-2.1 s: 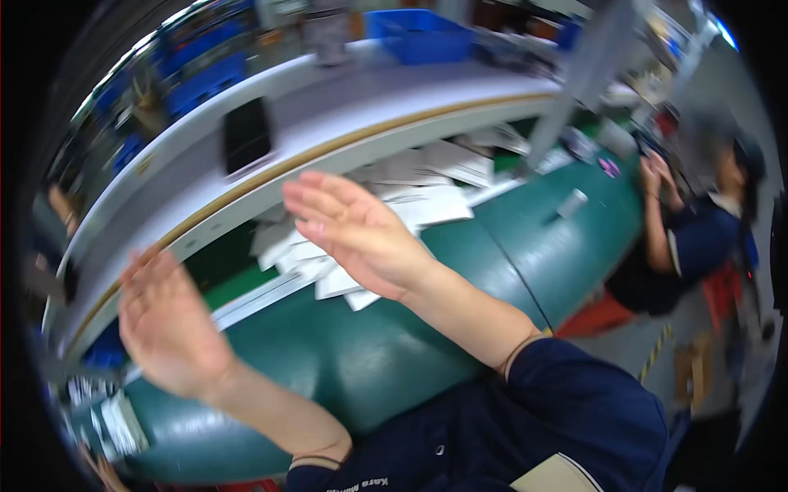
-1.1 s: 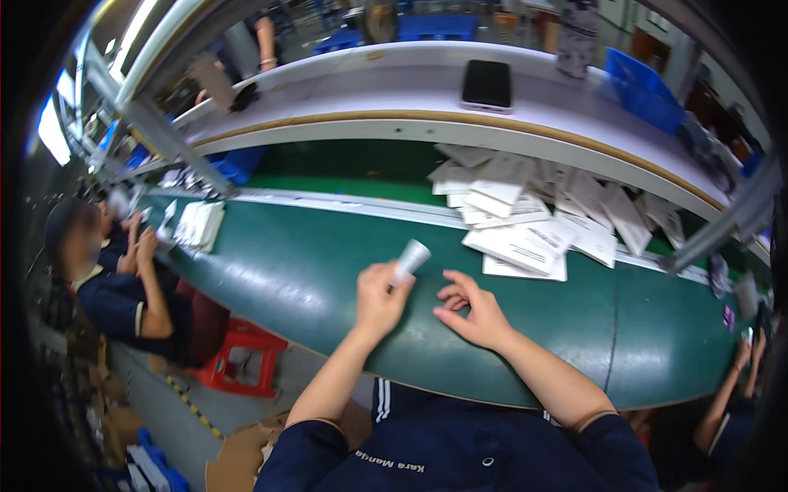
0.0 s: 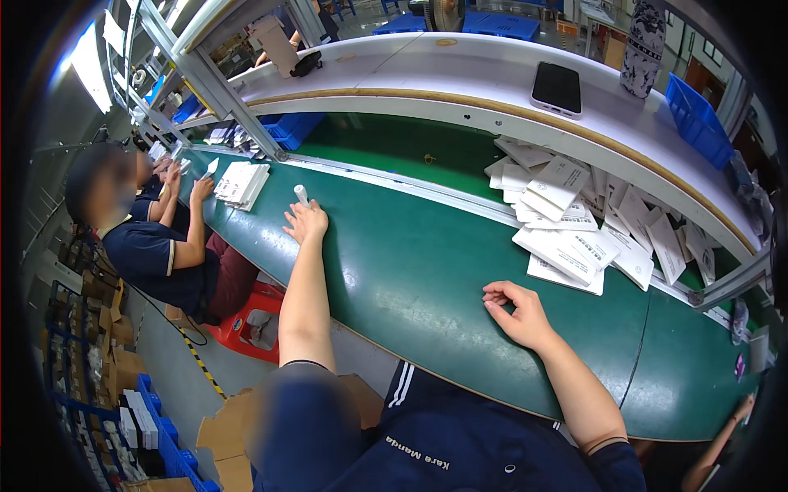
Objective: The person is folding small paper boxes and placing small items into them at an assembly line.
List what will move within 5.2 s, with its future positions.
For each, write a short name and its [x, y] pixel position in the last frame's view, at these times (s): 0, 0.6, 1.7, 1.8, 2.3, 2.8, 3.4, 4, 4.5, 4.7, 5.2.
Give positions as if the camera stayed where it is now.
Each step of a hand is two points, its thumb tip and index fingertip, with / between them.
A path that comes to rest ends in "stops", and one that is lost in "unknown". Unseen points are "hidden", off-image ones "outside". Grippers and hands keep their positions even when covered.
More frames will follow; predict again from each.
left hand: [315, 201]/[295, 205] [312, 198]/[293, 204] [528, 271]/[530, 221] [539, 263]/[550, 219] [536, 277]/[554, 241] [533, 277]/[554, 242] [533, 277]/[556, 244] [534, 275]/[551, 249] [535, 276]/[557, 240] [536, 277]/[553, 244] [537, 276]/[541, 260]

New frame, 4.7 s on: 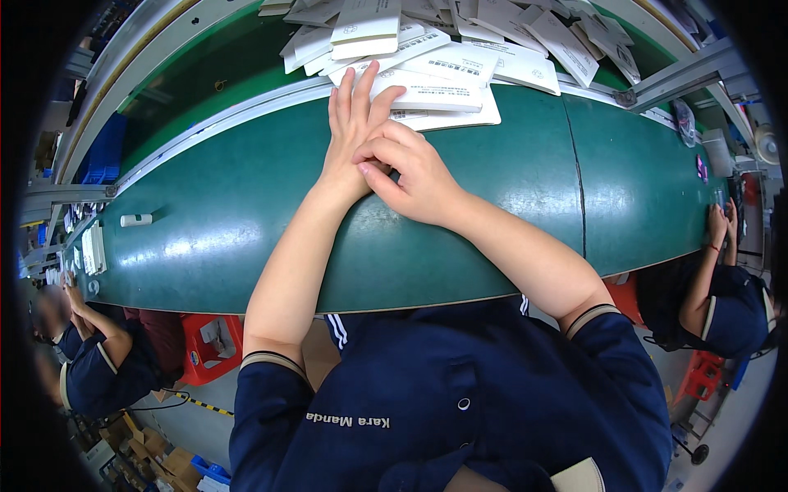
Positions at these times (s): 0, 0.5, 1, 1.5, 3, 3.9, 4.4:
white printed paper box: [427, 91] [428, 94] [429, 96] [433, 102] [315, 122] [327, 121] [311, 119]
left hand: [401, 136]/[400, 89] [402, 134]/[396, 114] [400, 136]/[397, 118] [401, 132]/[403, 113] [304, 94]/[381, 70] [288, 100]/[345, 74] [266, 100]/[338, 71]
right hand: [369, 169]/[361, 160] [367, 174]/[361, 164] [367, 172]/[360, 161] [367, 172]/[358, 164] [353, 196]/[379, 107] [366, 175]/[400, 102] [366, 159]/[362, 152]

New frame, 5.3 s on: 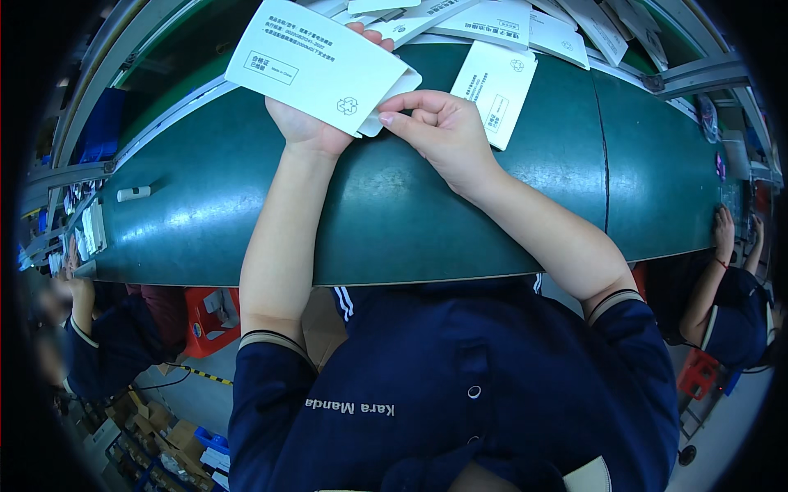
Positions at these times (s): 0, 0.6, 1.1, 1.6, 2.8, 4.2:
right hand: [386, 119]/[381, 116] [387, 114]/[383, 110] [391, 112]/[383, 111] [389, 112]/[382, 111] [388, 114]/[381, 115] [416, 83]/[400, 91]

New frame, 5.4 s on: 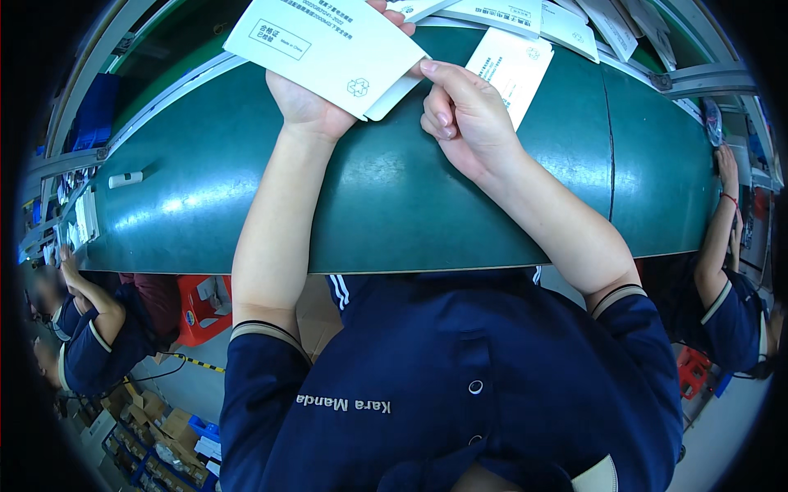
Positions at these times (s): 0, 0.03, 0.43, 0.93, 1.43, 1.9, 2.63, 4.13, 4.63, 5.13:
white printed paper box: [325, 49] [323, 50] [316, 45] [306, 43] [310, 54] [314, 61] [307, 53] [315, 49] [328, 55] [313, 53]
left hand: [272, 23]/outside [276, 21]/outside [264, 27]/outside [264, 26]/outside [251, 27]/[331, 3] [259, 25]/[345, 10] [255, 23]/outside [275, 26]/outside [286, 34]/[337, 4] [266, 33]/[317, 1]
right hand: [427, 67]/[406, 76] [427, 67]/[406, 76] [422, 72]/[402, 78] [410, 83]/[399, 96] [414, 86]/[422, 67] [417, 84]/[421, 70] [420, 80]/[428, 75] [373, 145]/[363, 118] [381, 128]/[383, 119] [381, 125]/[386, 123]

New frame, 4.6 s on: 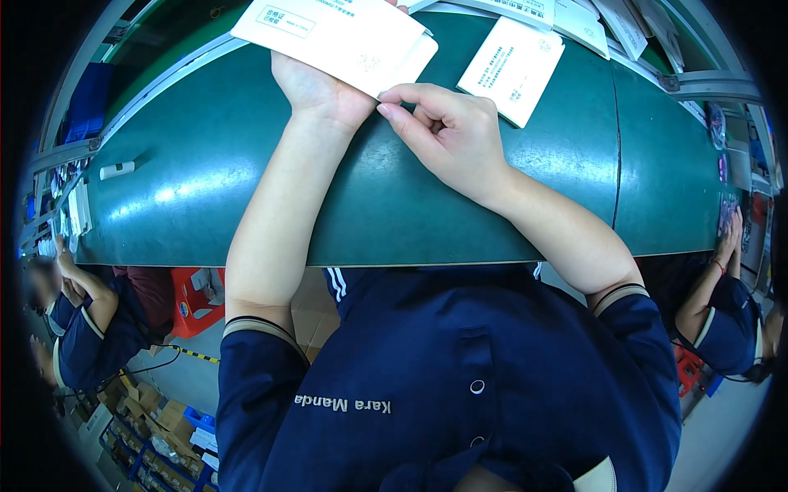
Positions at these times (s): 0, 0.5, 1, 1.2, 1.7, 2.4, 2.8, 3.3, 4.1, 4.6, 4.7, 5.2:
white printed paper box: [332, 37] [317, 35] [305, 32] [307, 24] [334, 141] [477, 189] [477, 188] [538, 183] [546, 235] [526, 235] [527, 231] [327, 133]
white printed paper box: [511, 71] [511, 71] [511, 71] [511, 71] [511, 71] [511, 71] [511, 71] [511, 71] [511, 71] [511, 71] [511, 71] [457, 112]
clear blister pack with purple item: hidden hidden [652, 192] [652, 192] [652, 192] [614, 183] [584, 203] hidden hidden hidden hidden hidden
left hand: [289, 15]/outside [267, 14]/outside [257, 13]/outside [248, 12]/outside [255, 139]/[286, 103] [473, 226]/[506, 152] [485, 217]/[495, 149] [522, 211]/[519, 105] [479, 176]/[445, 131] [455, 207]/[442, 170] [452, 224]/[432, 165] [355, 159]/[321, 107]
right hand: [387, 114]/[389, 105] [387, 112]/[392, 110] [397, 84]/[374, 101] [384, 94]/[379, 119] [575, 208]/[583, 200] [571, 199]/[618, 150] [557, 218]/[595, 173] [575, 205]/[613, 127] [533, 193]/[564, 175] [492, 215]/[541, 221] [487, 221]/[537, 235] [450, 232]/[462, 145]

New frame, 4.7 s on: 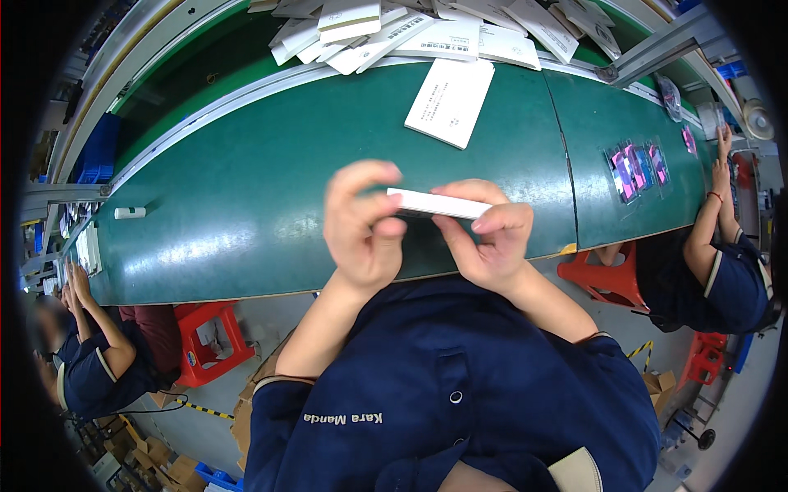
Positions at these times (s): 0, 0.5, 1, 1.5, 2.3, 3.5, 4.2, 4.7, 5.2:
white printed paper box: [438, 204] [307, 171] [309, 189] stops
white printed paper box: [449, 102] [408, 145] [413, 189] [417, 189] [425, 206] [439, 190] [281, 174] [278, 188] [278, 188]
white printed paper box: [437, 39] [437, 39] [437, 39] [437, 39] [437, 39] [437, 39] [437, 39] [425, 145] [428, 186]
clear blister pack with purple item: [622, 173] [622, 173] [607, 169] [606, 168] [555, 176] hidden hidden hidden hidden
clear blister pack with purple item: [642, 167] [642, 167] [642, 167] [642, 166] [647, 168] [647, 168] [647, 168] [647, 168] [623, 160]
left hand: [399, 224]/[377, 181] [333, 198]/[302, 156] [433, 227]/[414, 174] [436, 226]/[415, 173] [439, 243]/[436, 173] [410, 176]/[382, 155] [283, 188]/[252, 157] [430, 211]/[432, 166] [376, 192]/[381, 166]
right hand: [439, 226]/[480, 227] [418, 248]/[416, 173] [578, 196]/[608, 169] [613, 178]/[633, 160] [547, 206]/[563, 170] [463, 188]/[476, 157] [423, 147]/[426, 121] [545, 155]/[558, 142] [598, 181]/[634, 149]

